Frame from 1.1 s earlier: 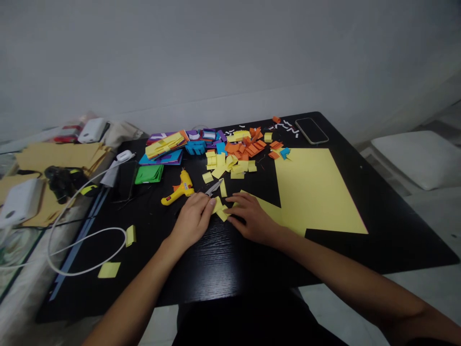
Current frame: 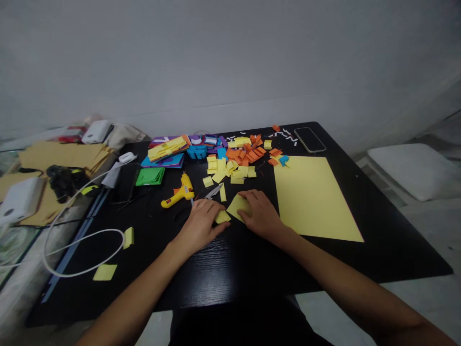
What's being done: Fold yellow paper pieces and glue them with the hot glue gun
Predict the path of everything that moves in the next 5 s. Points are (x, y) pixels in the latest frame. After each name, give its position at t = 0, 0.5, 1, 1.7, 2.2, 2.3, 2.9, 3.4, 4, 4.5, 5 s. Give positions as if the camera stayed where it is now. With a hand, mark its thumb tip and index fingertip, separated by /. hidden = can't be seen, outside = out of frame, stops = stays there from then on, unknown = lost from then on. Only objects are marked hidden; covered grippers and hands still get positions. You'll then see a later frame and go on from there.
long yellow paper strip: (261, 219) (258, 227) (245, 229) (229, 220) (223, 218) (220, 215) (220, 210) (220, 210) (221, 209) (226, 204) (221, 221)
left hand: (228, 222)/(226, 212) (227, 219)/(226, 211) (237, 225)/(233, 226) (223, 209)/(222, 206) (209, 204)/(214, 202) (209, 201)/(210, 200) (214, 202)/(209, 204) (214, 203)/(211, 203) (213, 203)/(211, 200) (206, 203)/(215, 197) (223, 211)/(218, 198)
right hand: (241, 209)/(238, 196) (239, 200)/(241, 192) (237, 203)/(245, 186) (231, 211)/(234, 209) (237, 204)/(237, 200) (238, 203)/(239, 198) (235, 211)/(242, 199) (235, 209)/(242, 200) (235, 204)/(238, 200) (235, 201)/(231, 203) (226, 216)/(235, 223)

